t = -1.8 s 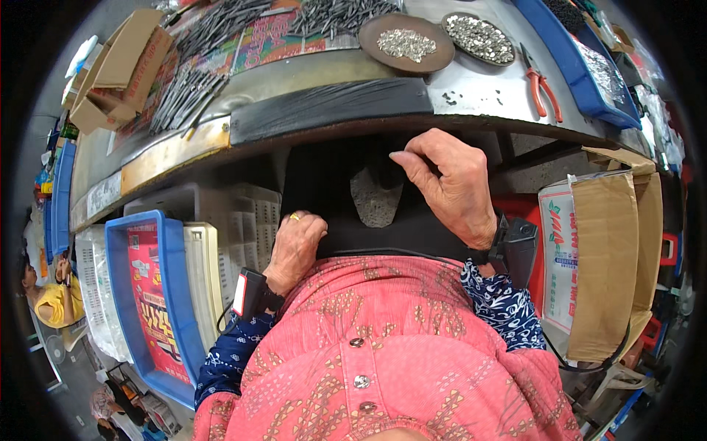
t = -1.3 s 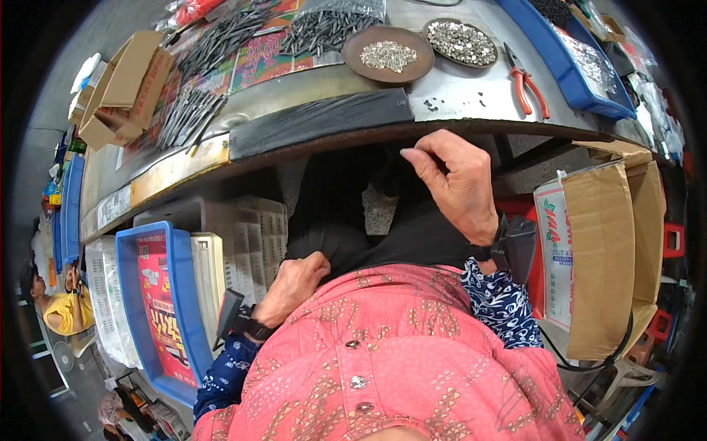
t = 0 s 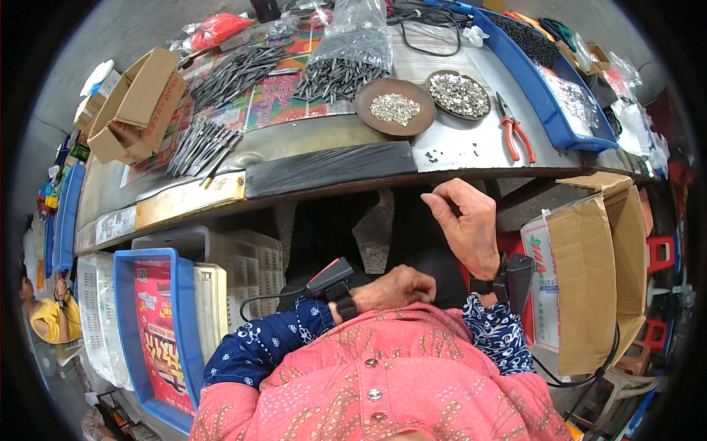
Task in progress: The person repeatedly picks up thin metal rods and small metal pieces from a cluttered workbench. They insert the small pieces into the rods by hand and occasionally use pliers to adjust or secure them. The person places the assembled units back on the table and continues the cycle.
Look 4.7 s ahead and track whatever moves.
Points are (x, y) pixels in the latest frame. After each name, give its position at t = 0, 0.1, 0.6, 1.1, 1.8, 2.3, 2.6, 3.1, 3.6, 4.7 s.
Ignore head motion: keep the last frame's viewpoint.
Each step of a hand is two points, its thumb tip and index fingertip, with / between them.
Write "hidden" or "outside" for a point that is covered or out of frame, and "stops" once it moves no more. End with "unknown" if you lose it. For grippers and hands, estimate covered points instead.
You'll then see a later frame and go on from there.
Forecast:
long dark metal rod: hidden hidden hidden hidden hidden hidden hidden (225, 97) (267, 130) (346, 193)
left hand: (427, 300)/(424, 297) (429, 311)/(425, 309) (320, 191)/(324, 186) (185, 117)/(185, 114) (233, 91)/(227, 88) (222, 90)/(222, 89) (220, 96)/(216, 90) (225, 98)/(223, 91) (266, 145)/(265, 131) (349, 203)/(350, 188)
right hand: (426, 197)/(436, 196) (425, 197)/(435, 195) (401, 175)/(412, 173) (388, 156)/(399, 156) (379, 160)/(391, 160) (390, 153)/(398, 152) (409, 138)/(416, 123) (404, 145)/(410, 124) (407, 145)/(412, 129) (368, 171)/(369, 162)

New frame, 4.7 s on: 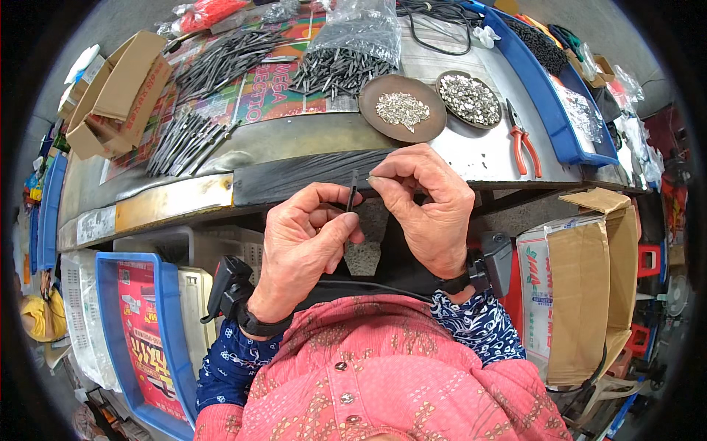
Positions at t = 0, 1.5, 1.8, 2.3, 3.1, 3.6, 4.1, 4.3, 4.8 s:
long dark metal rod: (350, 203) (357, 211) (361, 213) (370, 218) (363, 215) (371, 222) (353, 212) (342, 209) (314, 202)
tiny silver metal insert: (369, 179) (383, 191) (387, 191) (383, 194) (374, 193) (379, 198) (356, 200) (338, 194) (314, 193)
left hand: (354, 215)/(354, 197) (356, 231)/(351, 203) (356, 232)/(353, 204) (374, 239)/(371, 211) (359, 230)/(357, 201) (366, 243)/(368, 212) (358, 214)/(361, 202) (341, 206)/(346, 199) (302, 195)/(302, 203)
right hand: (377, 182)/(380, 172) (390, 193)/(390, 188) (391, 196)/(392, 187) (389, 198)/(393, 188) (381, 203)/(380, 194) (382, 202)/(377, 195) (361, 202)/(360, 193) (347, 196)/(344, 189) (332, 110)/(334, 105)

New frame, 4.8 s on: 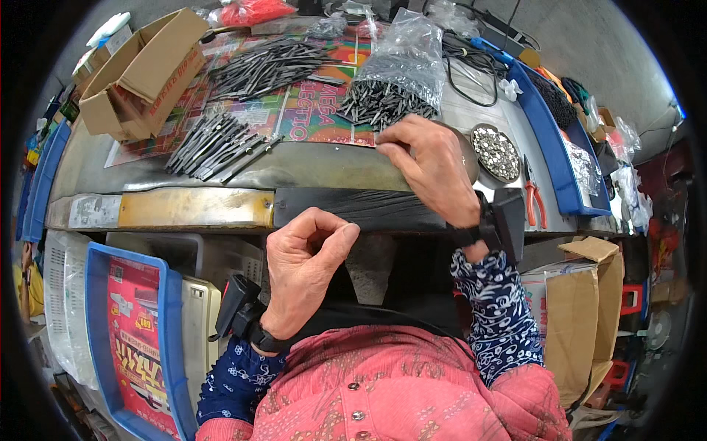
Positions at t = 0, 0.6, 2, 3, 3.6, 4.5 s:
long dark metal rod: (363, 237) (331, 225) (373, 244) (387, 273) (386, 264) (398, 275)
short dark metal rod: hidden (365, 125) (388, 235) (396, 270) (399, 254) (404, 267)
tiny silver metal insert: (365, 227) (337, 222) hidden hidden hidden hidden
left hand: (353, 227)/(350, 235) (335, 227)/(334, 232) (370, 245)/(375, 253) (391, 273)/(386, 279) (388, 267)/(384, 273) (399, 276)/(393, 284)
right hand: (384, 146)/(384, 142) (375, 127)/(374, 124) (400, 236)/(395, 225) (408, 269)/(407, 262) (399, 242)/(413, 246) (398, 255)/(407, 256)

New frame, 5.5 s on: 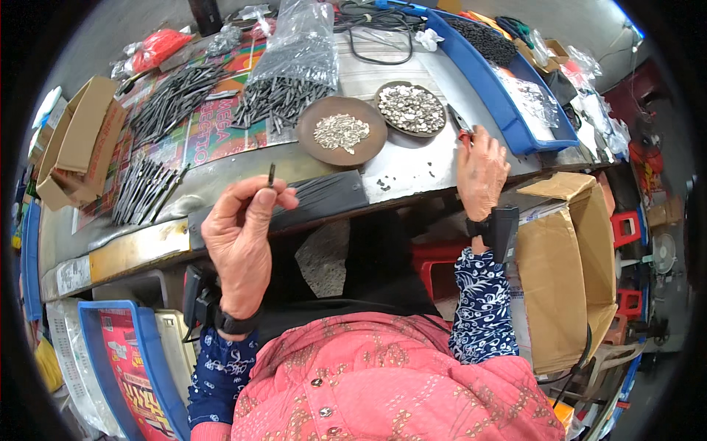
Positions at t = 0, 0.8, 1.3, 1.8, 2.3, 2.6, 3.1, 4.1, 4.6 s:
long dark metal rod: (268, 192) (279, 192) (282, 190) (284, 185) (287, 196) (290, 206) (300, 208) (305, 215) (312, 220)
short dark metal rod: (272, 173) (285, 178) (289, 178) (289, 171) (290, 181) (295, 199) (311, 193) (314, 193) (320, 198)
red-handled pliers: (465, 135) (339, 148) (372, 173) (447, 124) (470, 137) stops
small silver metal button: hidden hidden hidden hidden hidden hidden hidden (420, 135) (321, 224)
left hand: (269, 192)/(275, 183) (280, 195)/(283, 186) (283, 193)/(285, 187) (284, 187)/(288, 182) (284, 200)/(293, 196) (289, 206)/(295, 203) (296, 211)/(296, 200) (301, 221)/(304, 208) (305, 228)/(308, 213)
right hand: (459, 144)/(479, 129) (351, 175)/(348, 156) (338, 180)/(345, 160) (441, 135)/(451, 136) (466, 141)/(479, 145) (463, 136)/(479, 136) (432, 141)/(435, 125) (424, 139)/(425, 133) (331, 223)/(331, 211)

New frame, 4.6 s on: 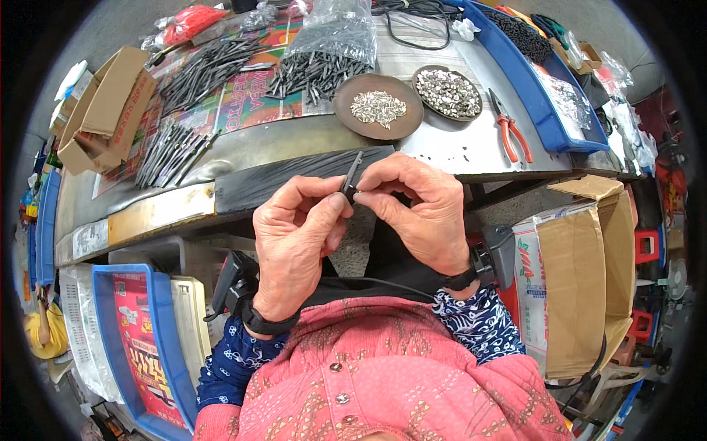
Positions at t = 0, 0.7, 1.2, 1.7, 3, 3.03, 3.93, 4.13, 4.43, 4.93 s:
long dark metal rod: (345, 190) (340, 202) (333, 206) (328, 206) (326, 205) (326, 205) (315, 197) (309, 202) (312, 205) (312, 199)
short dark metal rod: (355, 168) (350, 179) (347, 185) (337, 189) (336, 181) (336, 180) (322, 179) stops
small silver metal button: (353, 194) (342, 205) (339, 207) (334, 205) hidden hidden hidden (313, 204) hidden hidden
left hand: (337, 197)/(340, 183) (332, 210)/(338, 194) (326, 214)/(332, 202) (322, 212)/(329, 197) (323, 216)/(326, 203) (323, 216)/(326, 203) (306, 214)/(311, 201) (302, 214)/(306, 201) (307, 215)/(310, 203) (306, 210)/(310, 200)
right hand: (363, 195)/(364, 182) (346, 202)/(360, 182) (343, 202)/(369, 173) (344, 207)/(352, 186) (328, 202)/(345, 204) (328, 201)/(345, 204) (304, 198)/(332, 136) (313, 192)/(338, 158) (308, 200)/(326, 202) (309, 199)/(325, 198)

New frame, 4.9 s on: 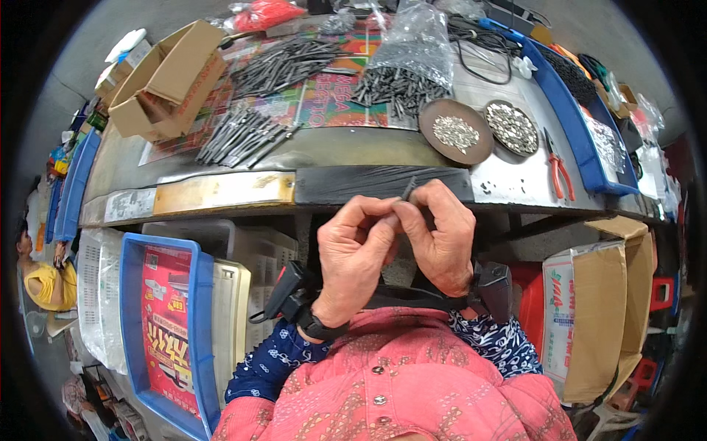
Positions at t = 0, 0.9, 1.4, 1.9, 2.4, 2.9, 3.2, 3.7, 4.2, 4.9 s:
long dark metal rod: (400, 205) (342, 184) (372, 174) (375, 165) (392, 197) (400, 202) (375, 195) (236, 152) hidden hidden
short dark metal rod: (409, 189) (351, 177) (383, 168) (384, 159) (404, 181) (410, 187) (385, 189) hidden hidden hidden
left hand: (393, 214)/(398, 206) (324, 201)/(338, 186) (359, 184)/(364, 179) (355, 181)/(364, 176) (384, 204)/(387, 195) (388, 218)/(392, 204) (364, 209)/(362, 197) (240, 149)/(239, 141) (246, 137)/(247, 133) (274, 115)/(273, 113)
right hand: (396, 205)/(411, 206) (414, 177)/(431, 182) (418, 194)/(429, 191) (414, 183)/(425, 182) (392, 208)/(406, 200) (393, 202)/(407, 210) (371, 201)/(389, 204) (469, 166)/(477, 152) (462, 166)/(470, 153) (462, 167)/(465, 154)

